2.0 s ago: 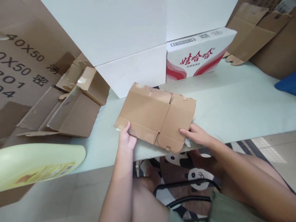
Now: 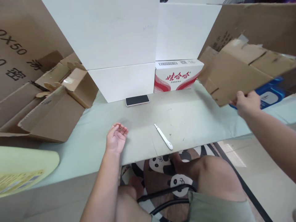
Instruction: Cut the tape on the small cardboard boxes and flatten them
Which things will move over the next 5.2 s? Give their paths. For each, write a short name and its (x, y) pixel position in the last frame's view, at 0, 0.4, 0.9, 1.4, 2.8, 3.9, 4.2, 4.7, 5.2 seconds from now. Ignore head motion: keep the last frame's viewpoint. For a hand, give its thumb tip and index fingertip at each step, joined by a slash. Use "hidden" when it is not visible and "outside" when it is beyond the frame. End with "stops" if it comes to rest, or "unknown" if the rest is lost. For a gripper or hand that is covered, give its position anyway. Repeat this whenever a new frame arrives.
flattened brown cardboard box: (243, 71) (225, 69) (225, 69) (225, 69) (225, 69) (225, 69) (225, 69) hidden hidden
small taped brown cardboard box: (41, 115) (41, 115) (41, 115) (50, 118) (143, 138) (135, 124) (138, 131) (132, 138) (126, 136)
left hand: (119, 125)/(118, 125) (113, 125)/(113, 125) (96, 137)/(94, 142) unknown
right hand: (235, 92)/(237, 93) (205, 99)/(207, 98) (81, 135)/(76, 137) (41, 138)/(44, 141) (170, 133)/(166, 129) (165, 144)/(158, 128) (167, 142)/(165, 120) (166, 135)/(162, 123) (169, 137)/(169, 138)

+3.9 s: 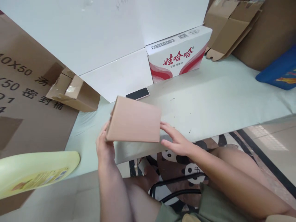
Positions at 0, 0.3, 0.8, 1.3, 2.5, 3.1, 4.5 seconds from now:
small taped brown cardboard box: (135, 121) (139, 127) (136, 134) (130, 132) (132, 132) (132, 132) (134, 132)
white utility knife: (165, 133) (165, 133) (165, 133) (166, 129) (164, 124) (164, 125) (164, 130)
left hand: (105, 129)/(111, 124) (111, 135)/(124, 135) (116, 137)/(127, 134) (108, 136)/(119, 133) (110, 136)/(121, 132) stops
right hand: (160, 143)/(152, 126) (163, 140)/(160, 116) (164, 131)/(159, 118) (171, 131)/(172, 131) (168, 125)/(172, 133) (168, 127)/(171, 134) (165, 131)/(166, 136)

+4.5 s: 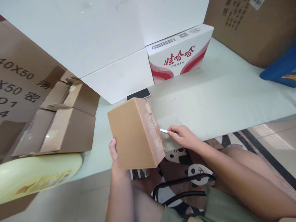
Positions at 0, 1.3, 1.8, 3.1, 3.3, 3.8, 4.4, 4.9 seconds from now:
small taped brown cardboard box: (136, 133) (139, 133) (141, 134) (124, 128) (130, 131) (141, 134) (133, 132) (133, 132)
white utility knife: (166, 131) (167, 133) (168, 134) (173, 121) (172, 121) (164, 127) stops
left hand: (113, 138)/(124, 135) (118, 136)/(128, 134) (120, 135)/(129, 133) (105, 137)/(114, 136) (106, 140)/(116, 137) (121, 138)/(129, 136) (114, 141)/(122, 135) (114, 140)/(122, 134)
right hand: (168, 132)/(169, 137) (167, 134)/(168, 138) (167, 134)/(168, 138) (175, 122)/(174, 127) (174, 123)/(172, 128) (167, 132)/(159, 132) (171, 133)/(160, 130) (172, 131)/(161, 128)

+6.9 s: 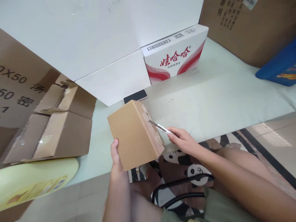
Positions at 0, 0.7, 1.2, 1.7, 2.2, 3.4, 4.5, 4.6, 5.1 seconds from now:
small taped brown cardboard box: (136, 134) (136, 134) (137, 134) (139, 133) (132, 135) (129, 136) (133, 135) stops
white utility knife: (162, 128) (162, 128) (163, 129) (162, 130) (160, 131) (160, 135) (163, 135) stops
left hand: (117, 138)/(124, 135) (118, 137)/(126, 135) (120, 137)/(128, 135) (122, 137)/(130, 135) (116, 139)/(124, 134) (110, 141)/(119, 133) (114, 139)/(123, 135) stops
right hand: (167, 133)/(162, 135) (166, 133)/(161, 134) (166, 133)/(163, 137) (165, 134)/(161, 137) (165, 136)/(158, 132) (166, 139)/(158, 137) (167, 141)/(164, 142) stops

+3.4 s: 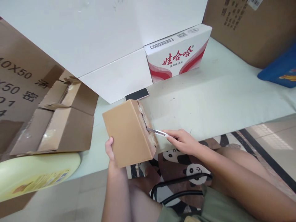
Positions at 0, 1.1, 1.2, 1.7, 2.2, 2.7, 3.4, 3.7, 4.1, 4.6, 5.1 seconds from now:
left hand: (112, 137)/(120, 130) (115, 135)/(124, 132) (116, 135)/(124, 132) (116, 135)/(123, 131) (116, 135)/(123, 131) (116, 135)/(123, 132) stops
right hand: (167, 137)/(158, 135) (167, 139)/(164, 140) (167, 139)/(165, 139) (167, 139)/(165, 140) (167, 139)/(166, 141) (167, 140)/(166, 140) (166, 141)/(167, 142) stops

